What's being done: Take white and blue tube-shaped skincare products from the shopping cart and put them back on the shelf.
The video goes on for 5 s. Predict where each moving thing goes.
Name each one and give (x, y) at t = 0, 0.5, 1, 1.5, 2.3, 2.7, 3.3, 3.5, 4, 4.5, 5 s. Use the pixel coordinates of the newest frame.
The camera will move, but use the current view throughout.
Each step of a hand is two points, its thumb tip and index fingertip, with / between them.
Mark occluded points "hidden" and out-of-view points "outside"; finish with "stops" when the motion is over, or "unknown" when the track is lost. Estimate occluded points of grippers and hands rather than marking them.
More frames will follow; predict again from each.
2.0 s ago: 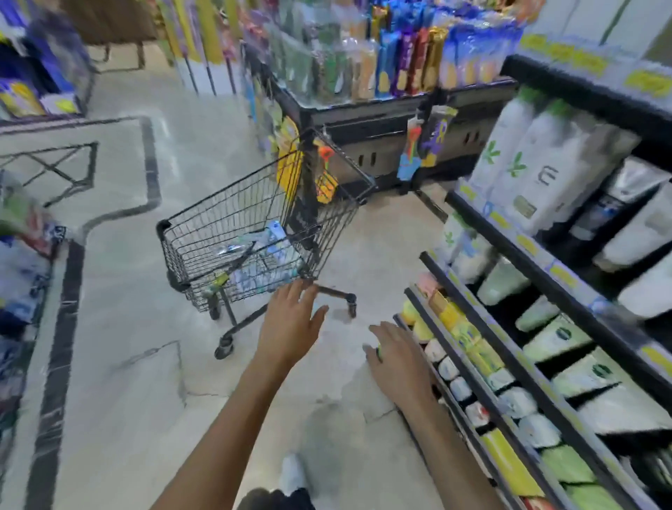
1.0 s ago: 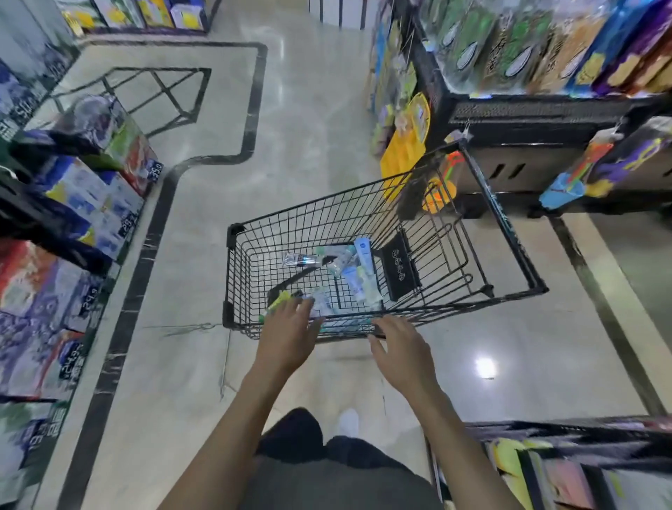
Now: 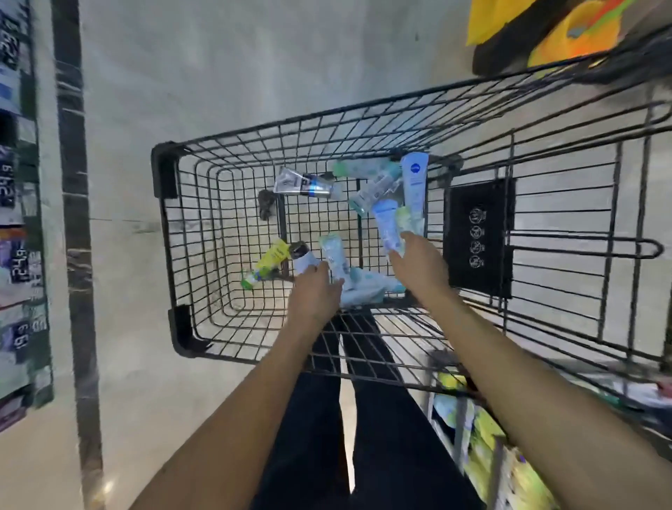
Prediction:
white and green tube: (335, 258) (335, 258) (338, 245) (357, 247) (591, 498) outside outside outside outside outside outside
light blue Nivea tube: (387, 223) (387, 223) (385, 233) (436, 244) outside outside outside outside outside outside hidden
left hand: (341, 279)/(327, 270) (352, 265)/(331, 263) (351, 263)/(337, 255) (378, 289)/(377, 263) outside outside outside outside outside outside outside
right hand: (392, 249)/(400, 245) (376, 247)/(395, 228) (379, 245)/(382, 232) (424, 267)/(423, 237) outside outside outside outside outside outside unknown

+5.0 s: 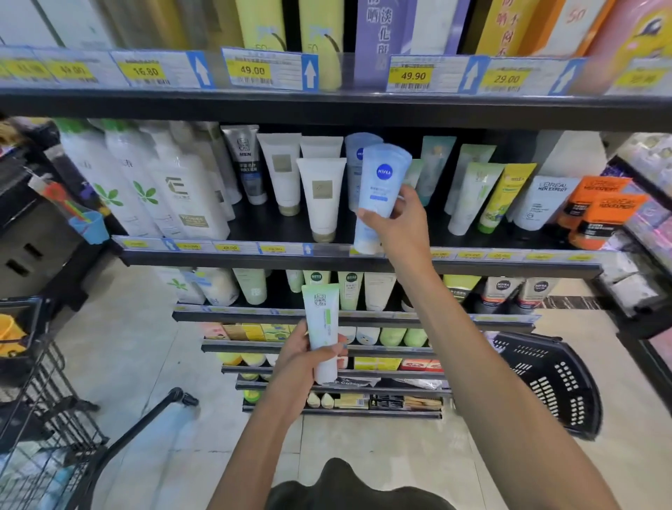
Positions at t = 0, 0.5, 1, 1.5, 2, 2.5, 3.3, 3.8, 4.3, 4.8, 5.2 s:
white and green tube: (322, 330) (316, 334) (322, 339) (319, 342) (318, 340) (319, 343) (440, 295) (512, 246) (500, 202) (485, 210) (490, 212)
light blue Nivea tube: (378, 196) (364, 199) (364, 195) (362, 187) (363, 185) (362, 188) stops
left hand: (342, 353)/(331, 319) (337, 356)/(324, 320) (341, 363)/(330, 326) (338, 367)/(328, 331) (339, 366)/(329, 330) (337, 369)/(330, 333) (452, 322)/(437, 284) (522, 266)/(501, 244) (505, 224)/(484, 201) (490, 235)/(467, 212) (493, 240)/(470, 216)
right hand: (358, 210)/(381, 189) (347, 216)/(371, 198) (348, 214)/(371, 208) (348, 204)/(366, 204) (347, 203)/(367, 203) (358, 218)/(371, 214) (508, 255)/(517, 245) (524, 255)/(533, 257) (523, 252)/(530, 254) stops

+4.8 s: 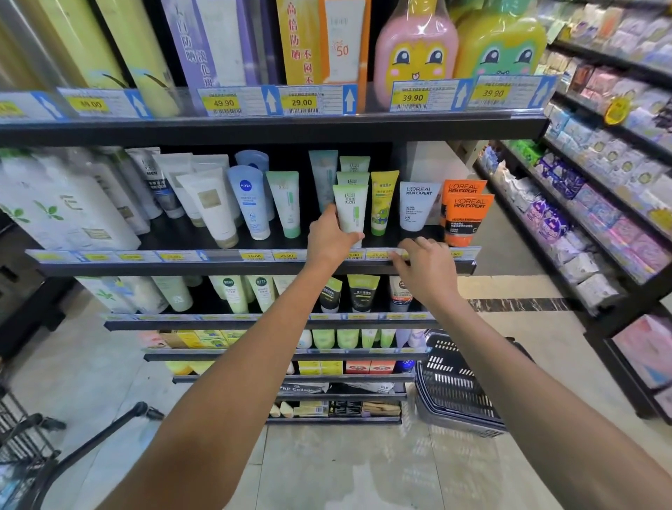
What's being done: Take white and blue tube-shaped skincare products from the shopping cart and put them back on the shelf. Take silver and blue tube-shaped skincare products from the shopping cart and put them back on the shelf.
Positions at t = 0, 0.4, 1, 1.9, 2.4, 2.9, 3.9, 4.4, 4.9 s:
left hand: (363, 236)/(343, 216) (365, 240)/(346, 220) (264, 340)/(247, 326) outside outside outside outside outside outside
right hand: (396, 251)/(406, 251) (396, 252)/(406, 251) (316, 338)/(312, 318) outside outside outside outside outside outside

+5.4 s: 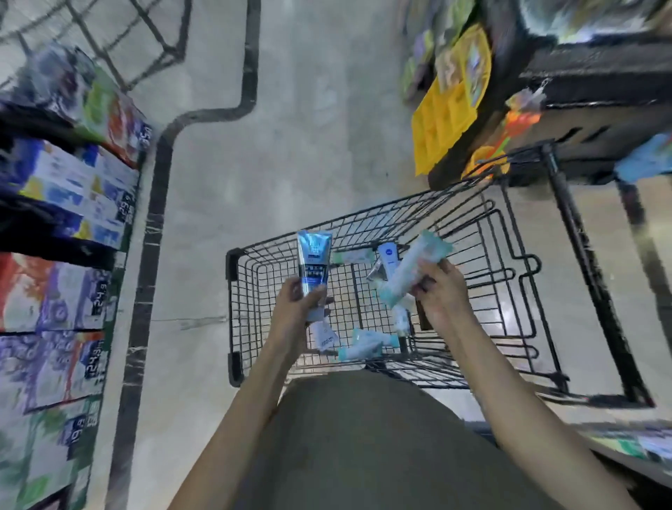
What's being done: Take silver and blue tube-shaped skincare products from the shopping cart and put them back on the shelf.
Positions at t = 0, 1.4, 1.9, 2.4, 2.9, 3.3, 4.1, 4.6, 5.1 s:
silver and blue men's tube: (314, 271) outside outside outside outside hidden hidden hidden hidden
pale teal tube: (411, 269) outside outside outside outside hidden hidden hidden hidden
left hand: (323, 292)/(314, 282) outside outside outside outside unknown
right hand: (413, 265)/(415, 255) outside outside outside outside unknown

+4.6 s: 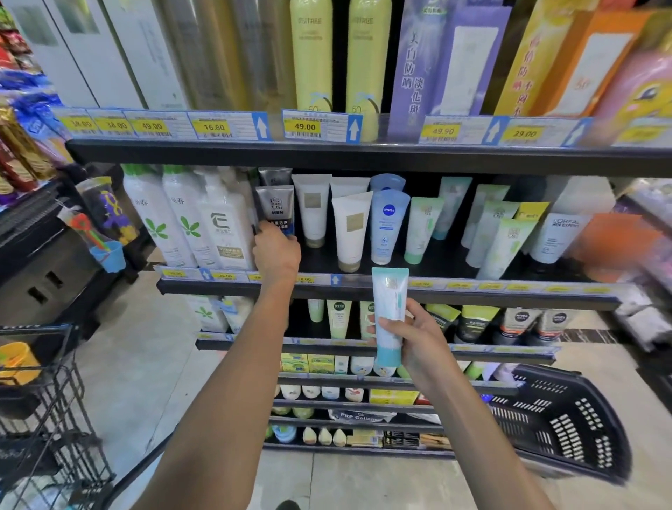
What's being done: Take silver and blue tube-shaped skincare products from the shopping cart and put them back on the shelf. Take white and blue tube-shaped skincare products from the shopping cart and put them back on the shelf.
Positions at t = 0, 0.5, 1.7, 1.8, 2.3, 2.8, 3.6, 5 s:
pale teal tube: (390, 315) (438, 305) (458, 234) (458, 233) (459, 223) (455, 216) (458, 223) hidden
left hand: (289, 237)/(269, 234) (312, 255)/(301, 255) (383, 294)/(380, 275) (383, 294)/(380, 275) (382, 295)/(379, 277) (382, 295)/(379, 277) (358, 341)/(352, 309) outside
right hand: (378, 324)/(384, 299) (414, 313)/(434, 295) (444, 249)/(460, 243) (445, 249)/(458, 244) (444, 241)/(459, 242) (442, 238)/(455, 236) (395, 341)/(398, 317) outside

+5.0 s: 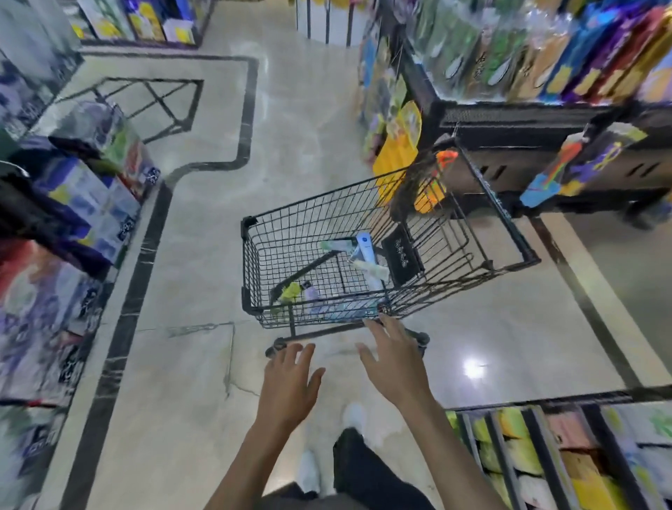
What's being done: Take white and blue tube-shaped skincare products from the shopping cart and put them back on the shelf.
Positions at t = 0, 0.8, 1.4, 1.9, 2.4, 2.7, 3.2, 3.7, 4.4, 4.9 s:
white L'Oreal tube with black cap: (311, 295) (311, 295) (311, 295) (312, 295) (315, 291) (315, 267) (327, 213) (373, 211) (480, 380) outside
pale teal tube: hidden (342, 310) (342, 310) (343, 315) (348, 289) (353, 268) (373, 216) (422, 227) (511, 468) outside
left hand: (319, 372)/(309, 351) (338, 268)/(327, 261) (316, 285)/(307, 286) (318, 296)/(307, 298) (318, 291)/(308, 292) (317, 269)/(310, 269) (328, 211)/(324, 215) (378, 197)/(377, 208) (476, 400)/(498, 382) outside
right hand: (361, 342)/(367, 318) (365, 257)/(365, 248) (349, 292)/(345, 287) (355, 311)/(351, 309) (353, 290)/(351, 286) (356, 267)/(357, 265) (372, 203)/(367, 212) (411, 227)/(418, 221) (497, 450)/(514, 450) outside

